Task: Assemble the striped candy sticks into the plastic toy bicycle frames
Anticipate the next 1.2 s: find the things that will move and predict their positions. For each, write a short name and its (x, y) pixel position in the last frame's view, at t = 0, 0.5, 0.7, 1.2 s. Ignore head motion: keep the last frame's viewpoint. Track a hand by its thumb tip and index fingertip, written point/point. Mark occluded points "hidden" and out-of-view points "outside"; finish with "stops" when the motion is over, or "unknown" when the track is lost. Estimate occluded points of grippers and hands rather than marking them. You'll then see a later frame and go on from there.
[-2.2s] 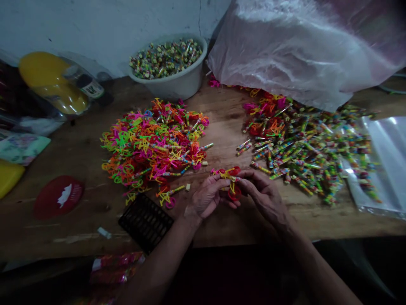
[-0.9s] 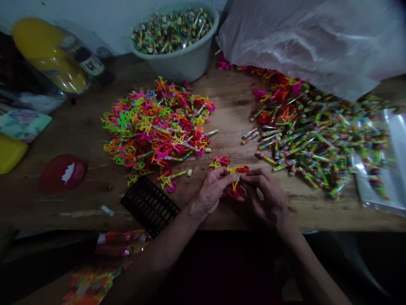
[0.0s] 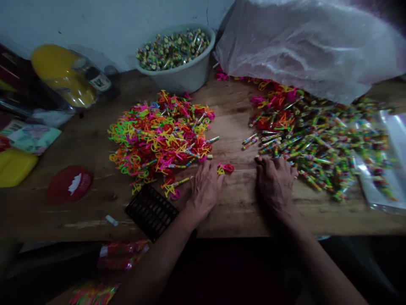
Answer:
yellow toy bicycle with red wheels: (222, 170) (232, 172) (233, 174) (236, 178)
striped candy stick: (259, 158) (241, 172) (241, 173) (241, 177)
left hand: (226, 175)/(223, 170) (231, 172)/(232, 169) (231, 173)/(234, 172) (238, 174)/(239, 176)
right hand: (261, 165)/(262, 160) (245, 182)/(240, 172) (245, 180)/(240, 174) (247, 185)/(243, 179)

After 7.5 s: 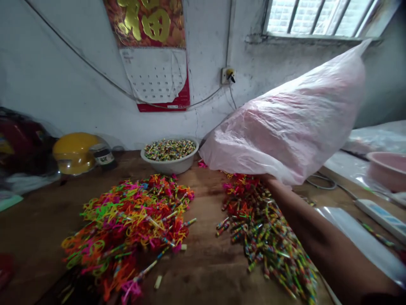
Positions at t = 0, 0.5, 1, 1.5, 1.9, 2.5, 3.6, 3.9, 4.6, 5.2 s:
bunch of colorful toy bicycles: hidden hidden (215, 211) (214, 201) (219, 205) (226, 210) (216, 218) stops
yellow toy bicycle with red wheels: hidden hidden hidden hidden hidden hidden (196, 255) (190, 256) (199, 273) (201, 292)
striped candy stick: hidden hidden hidden hidden hidden hidden (222, 266) (216, 265) (215, 273) (210, 298)

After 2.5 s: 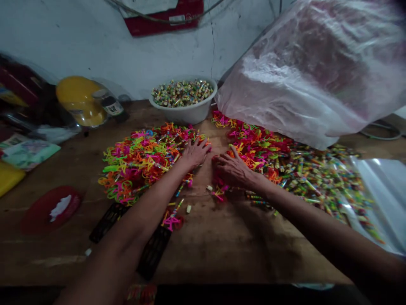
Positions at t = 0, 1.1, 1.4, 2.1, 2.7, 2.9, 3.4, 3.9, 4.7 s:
yellow toy bicycle with red wheels: hidden (220, 192) (216, 193) (227, 205) (229, 217) (227, 226) hidden hidden hidden
striped candy stick: hidden (247, 201) (244, 201) (241, 206) (238, 222) (235, 228) hidden hidden hidden
green toy bicycle with pink wheels: hidden hidden hidden (219, 195) (219, 195) (219, 195) (219, 195) (220, 187) (232, 208)
left hand: (208, 153)/(212, 146) (229, 196)/(223, 190) (219, 195)/(217, 191) (227, 207)/(231, 206) (230, 220)/(235, 221) (230, 228)/(233, 227) (198, 191)/(198, 180) (217, 190)/(214, 183) (231, 209)/(232, 208)
right hand: (220, 175)/(217, 172) (244, 206)/(244, 201) (240, 205)/(238, 200) (241, 208)/(238, 203) (241, 225)/(236, 221) (237, 234)/(231, 232) (243, 205)/(235, 194) (239, 198)/(236, 190) (244, 202)/(237, 195)

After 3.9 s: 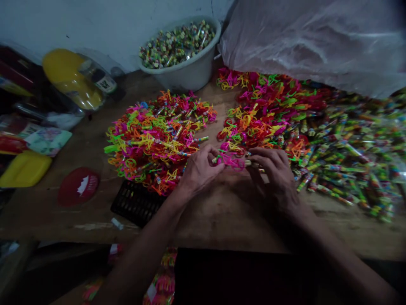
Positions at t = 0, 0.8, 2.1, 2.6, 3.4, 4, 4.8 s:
green toy bicycle with pink wheels: (227, 159) (242, 183) (251, 207) (209, 186) hidden hidden hidden
striped candy stick: (252, 164) (256, 168) (258, 203) (222, 181) hidden hidden hidden
yellow toy bicycle with red and pink wheels: hidden hidden hidden hidden hidden (230, 167) (243, 176)
striped candy stick: hidden hidden hidden hidden hidden (275, 166) (262, 178)
left hand: (225, 164)/(221, 156) (242, 183)/(243, 182) (252, 207)/(251, 209) (208, 186)/(205, 193) (233, 142)/(227, 142) (227, 169)/(226, 160) (243, 178)/(247, 179)
right hand: (251, 171)/(247, 162) (258, 176)/(249, 168) (270, 214)/(261, 214) (270, 193)/(261, 178) (278, 180)/(266, 166) (275, 172)/(273, 167) (262, 181)/(260, 176)

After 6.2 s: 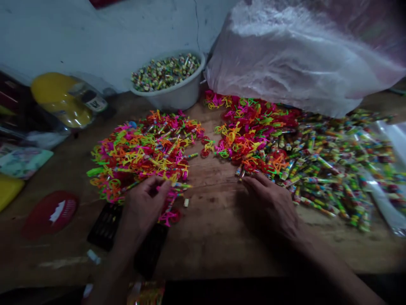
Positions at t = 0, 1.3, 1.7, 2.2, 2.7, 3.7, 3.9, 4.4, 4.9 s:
yellow and green toy bicycle with red wheels: (207, 147) hidden (225, 179) (232, 177) (233, 192) (238, 201) (238, 205) (233, 197) hidden
striped candy stick: hidden (251, 191) (234, 190) (233, 195) (251, 194) (246, 201) (245, 207) (242, 198) hidden
right hand: (247, 189)/(240, 184) (260, 198)/(250, 189) (240, 199)/(232, 190) (232, 198)/(224, 193) (257, 196)/(250, 189) (255, 204)/(249, 198) (254, 209)/(248, 204) (251, 205)/(243, 192) (249, 224)/(242, 218)

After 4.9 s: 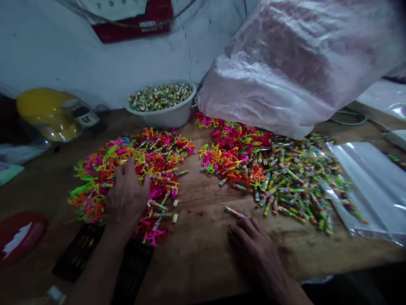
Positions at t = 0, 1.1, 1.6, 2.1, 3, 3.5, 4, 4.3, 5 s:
yellow toy bicycle with pink and red wheels: hidden (221, 192) (227, 207) (232, 214) hidden hidden hidden hidden hidden
orange toy bicycle: hidden hidden hidden hidden hidden hidden (256, 176) (256, 173) (222, 190)
striped candy stick: hidden hidden hidden hidden hidden hidden hidden (279, 207) (232, 194)
left hand: (150, 175)/(138, 160) (224, 192)/(223, 190) (225, 208)/(229, 206) (231, 212)/(236, 209) (131, 167)/(130, 166) (237, 163)/(237, 165) (266, 188)/(261, 187) (259, 180)/(253, 180) (220, 195)/(229, 189)
right hand: (236, 236)/(229, 231) (243, 212)/(236, 202) (237, 215)/(233, 206) (241, 220)/(237, 217) (252, 199)/(247, 194) (243, 197)/(241, 197) (269, 221)/(266, 218) (282, 218)/(277, 204) (224, 196)/(219, 189)

